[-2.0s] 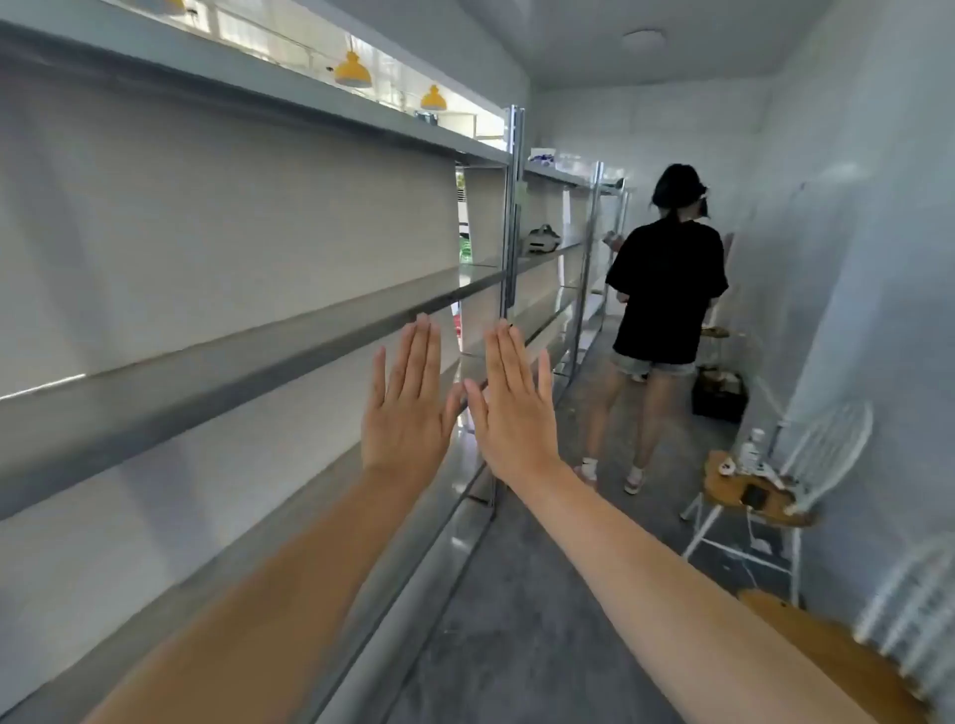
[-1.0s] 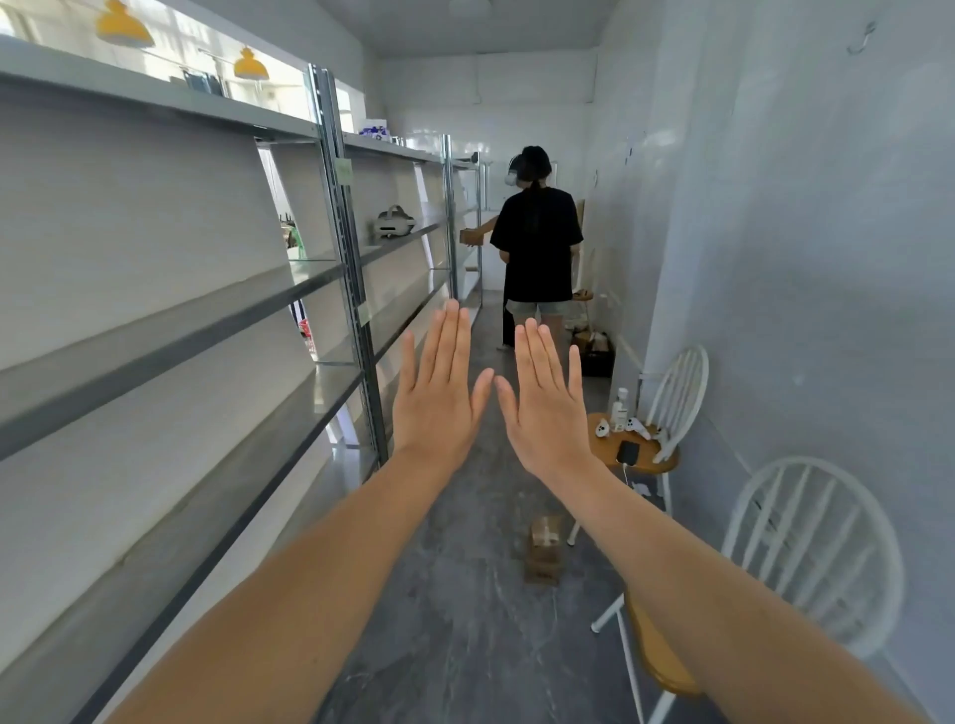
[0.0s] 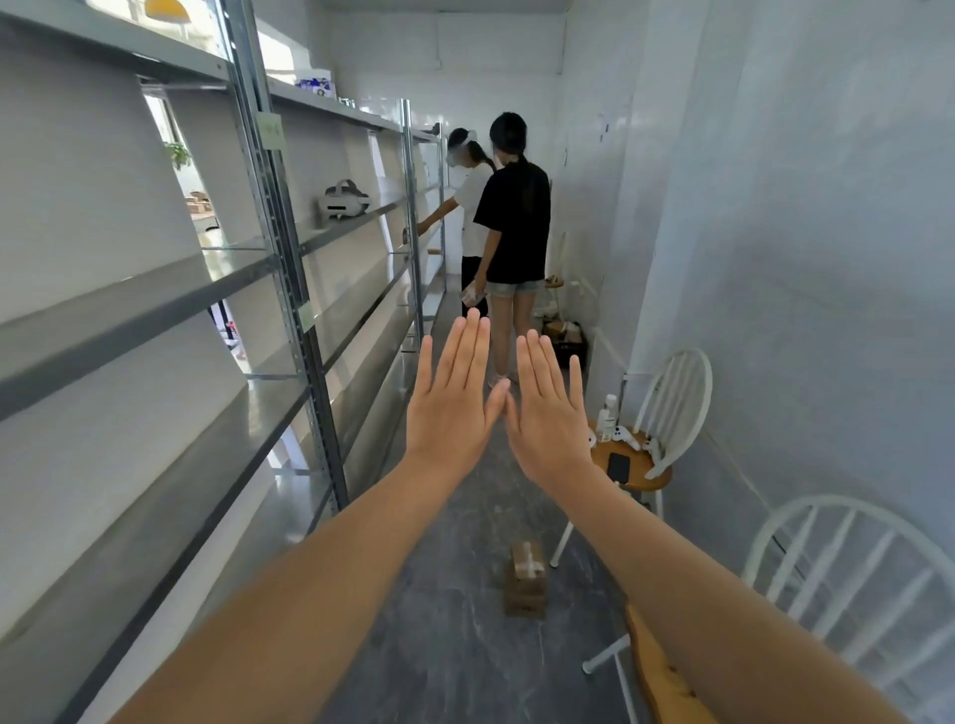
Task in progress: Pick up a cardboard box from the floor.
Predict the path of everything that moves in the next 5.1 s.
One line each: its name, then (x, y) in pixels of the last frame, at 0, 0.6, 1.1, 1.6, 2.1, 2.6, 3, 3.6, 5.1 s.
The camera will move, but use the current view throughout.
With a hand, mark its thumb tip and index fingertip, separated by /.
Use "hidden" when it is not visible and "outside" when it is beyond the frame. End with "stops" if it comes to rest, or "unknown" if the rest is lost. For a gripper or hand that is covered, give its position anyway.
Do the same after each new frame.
left hand: (501, 379)/(476, 323) (490, 364)/(473, 320) (535, 341)/(519, 306) (561, 333)/(545, 304) (544, 323)/(531, 297) (525, 311)/(515, 289) (532, 312)/(523, 292) (558, 324)/(545, 308) (510, 530)/(499, 528)
right hand: (508, 389)/(528, 343) (498, 366)/(521, 333) (541, 344)/(557, 317) (565, 335)/(577, 313) (549, 326)/(558, 307) (529, 315)/(539, 301) (534, 313)/(543, 301) (561, 328)/(565, 317) (538, 534)/(545, 530)

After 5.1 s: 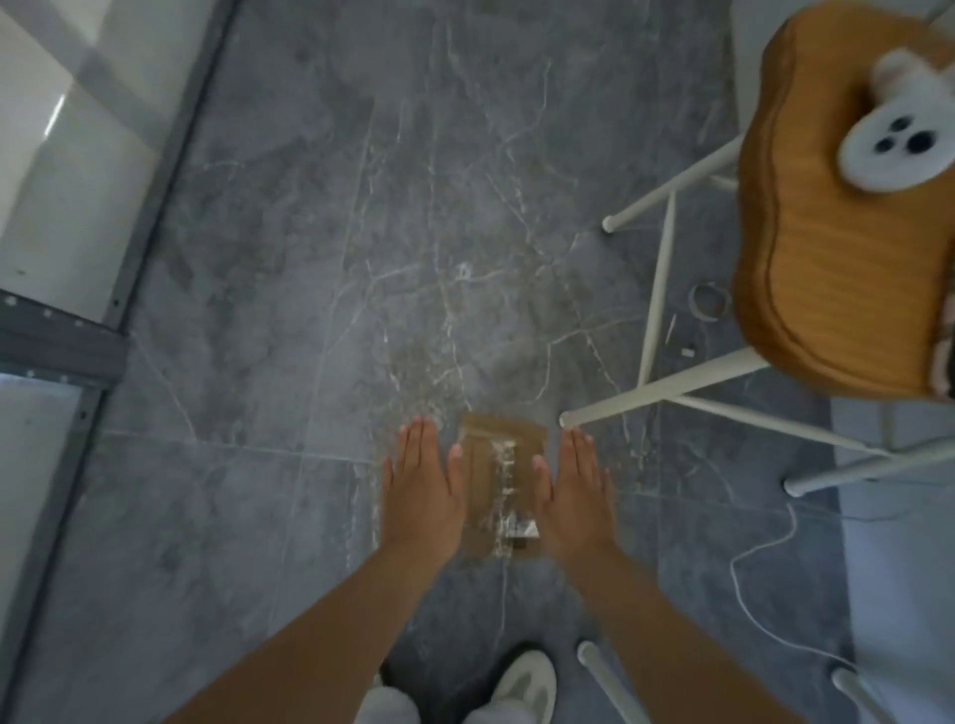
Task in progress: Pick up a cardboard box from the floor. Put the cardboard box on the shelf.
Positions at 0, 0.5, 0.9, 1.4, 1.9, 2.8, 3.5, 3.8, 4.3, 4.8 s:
taped cardboard box with green note: (500, 487) (501, 496) (471, 460) hidden hidden hidden hidden hidden hidden hidden
left hand: (450, 446)/(425, 414) (448, 477)/(472, 496) (397, 423)/(437, 447) unknown
right hand: (542, 455)/(567, 424) (535, 467)/(531, 464) (520, 408)/(506, 400) unknown

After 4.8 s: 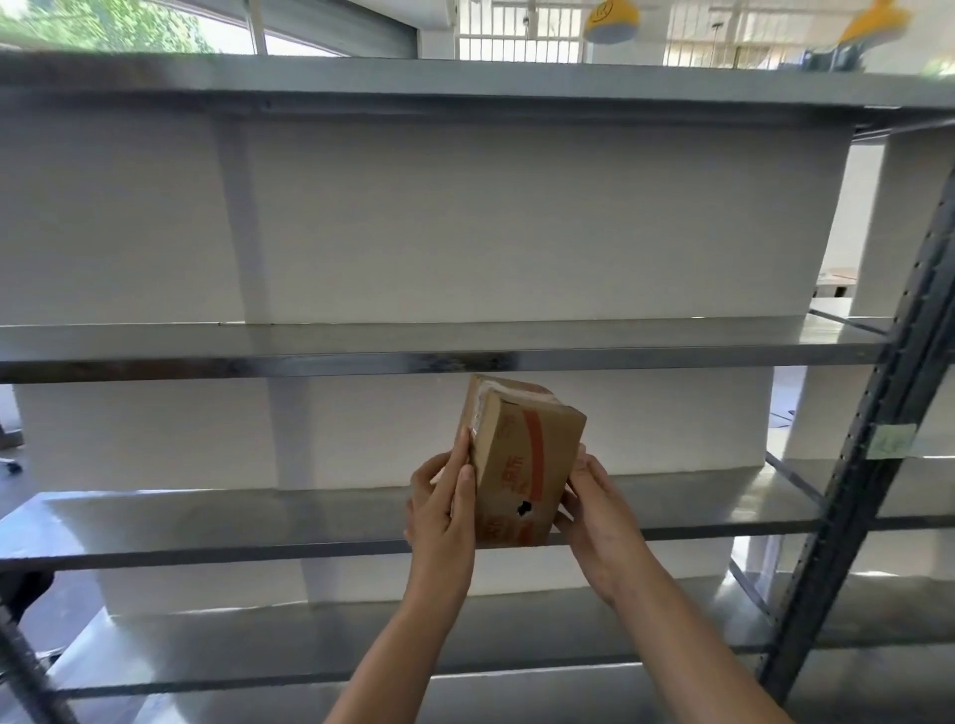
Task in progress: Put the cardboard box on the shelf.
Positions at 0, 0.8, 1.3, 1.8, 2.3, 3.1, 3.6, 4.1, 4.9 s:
taped cardboard box with green note: (519, 461) (481, 449) (502, 471) (500, 452) (503, 459) (480, 480) (482, 488) (490, 484) (491, 450)
left hand: (468, 459)/(466, 423) (420, 461)/(447, 470) (434, 472)/(452, 438) (448, 481)/(441, 426) (414, 467)/(455, 449) (480, 503)/(443, 484) (445, 506)/(440, 478) (436, 495)/(431, 491) (435, 487)/(421, 458)
right hand: (571, 447)/(541, 451) (534, 461)/(536, 439) (544, 449)/(533, 436) (552, 443)/(519, 431) (569, 442)/(530, 435) (522, 451)/(518, 432) (528, 481)/(535, 423) (522, 507)/(538, 421) (589, 425)/(565, 442)

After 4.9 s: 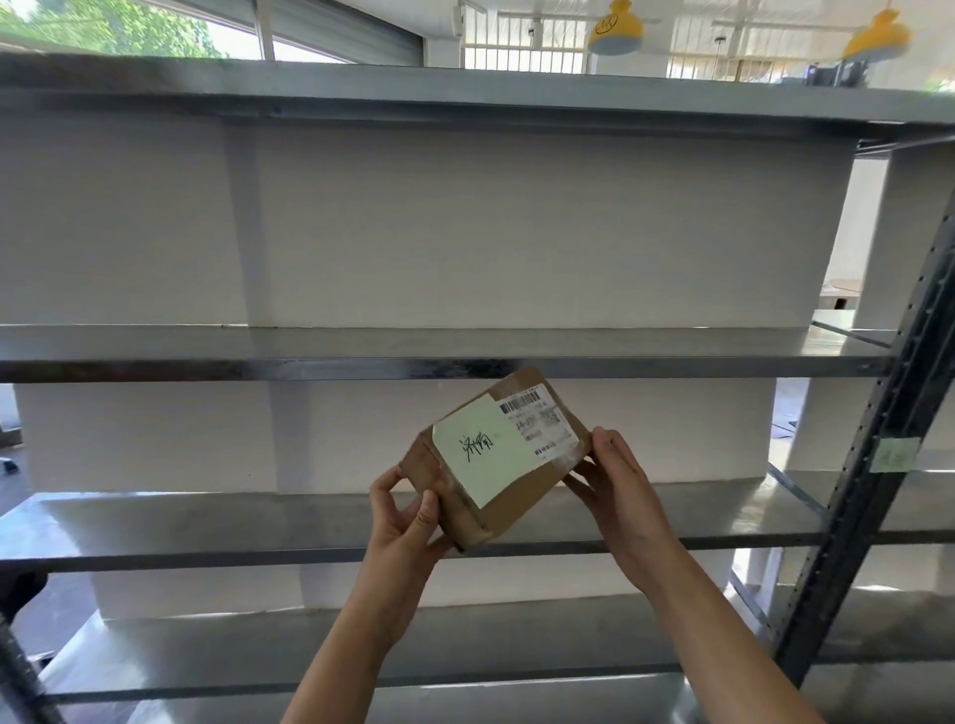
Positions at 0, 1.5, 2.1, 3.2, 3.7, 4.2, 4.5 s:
taped cardboard box with green note: (495, 458) (419, 463) (99, 605) outside outside outside outside
left hand: (439, 495)/(425, 465) (330, 513)/(329, 457) outside outside outside outside outside
right hand: (595, 435)/(570, 451) (494, 442)/(473, 415) (230, 538)/(201, 507) outside outside outside outside

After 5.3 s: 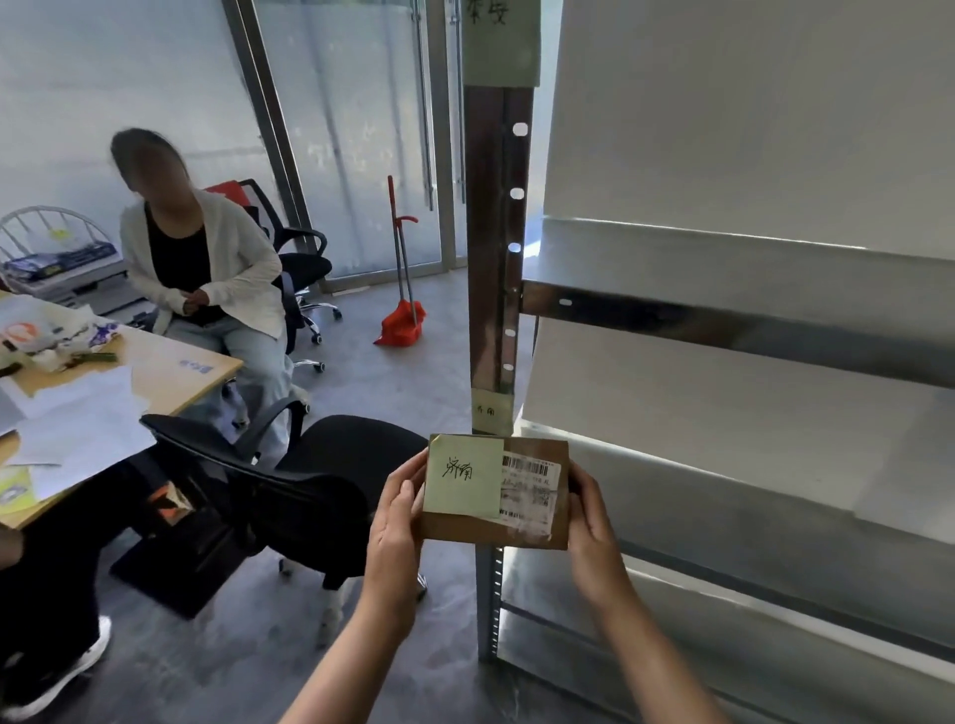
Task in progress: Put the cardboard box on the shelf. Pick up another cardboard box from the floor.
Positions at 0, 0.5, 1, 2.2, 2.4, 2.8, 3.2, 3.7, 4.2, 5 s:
taped cardboard box with green note: (495, 491) (508, 518) (496, 520) (601, 482) (599, 478) (607, 472) (603, 469) (603, 469) (603, 469) hidden
left hand: (407, 482)/(432, 453) (464, 525)/(458, 487) (450, 521)/(447, 486) (545, 460)/(560, 447) (550, 462)/(562, 444) (561, 454)/(569, 434) (570, 434)/(568, 418) (738, 464)/(742, 425) outside unknown
right hand: (568, 491)/(551, 465) (574, 521)/(562, 487) (559, 530)/(551, 490) (657, 487)/(651, 466) (656, 482)/(648, 465) (665, 480)/(650, 461) (686, 469)/(678, 456) (790, 487)/(807, 467) outside unknown

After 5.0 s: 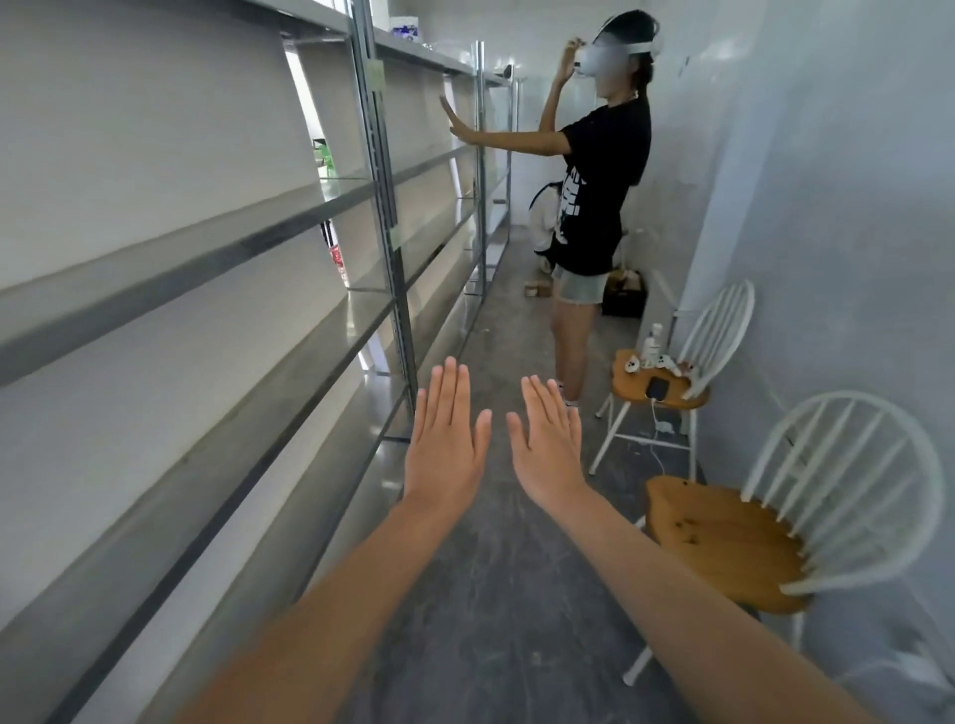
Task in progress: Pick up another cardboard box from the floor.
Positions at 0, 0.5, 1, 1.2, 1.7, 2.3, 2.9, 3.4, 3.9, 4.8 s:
left hand: (484, 409)/(456, 365) (522, 370)/(508, 343) (511, 347)/(502, 329) (520, 333)/(512, 318) (561, 313)/(551, 299) (590, 304)/(576, 294) (575, 301)/(564, 295) (564, 297)/(558, 294) (564, 342)/(558, 338) (547, 448)/(541, 448)
right hand: (517, 410)/(530, 374) (550, 377)/(564, 357) (547, 355)/(562, 345) (556, 348)/(571, 338) (594, 319)/(606, 311) (613, 317)/(619, 312) (596, 314)/(603, 310) (577, 307)/(585, 306) (579, 352)/(583, 351) (580, 448)/(584, 449)

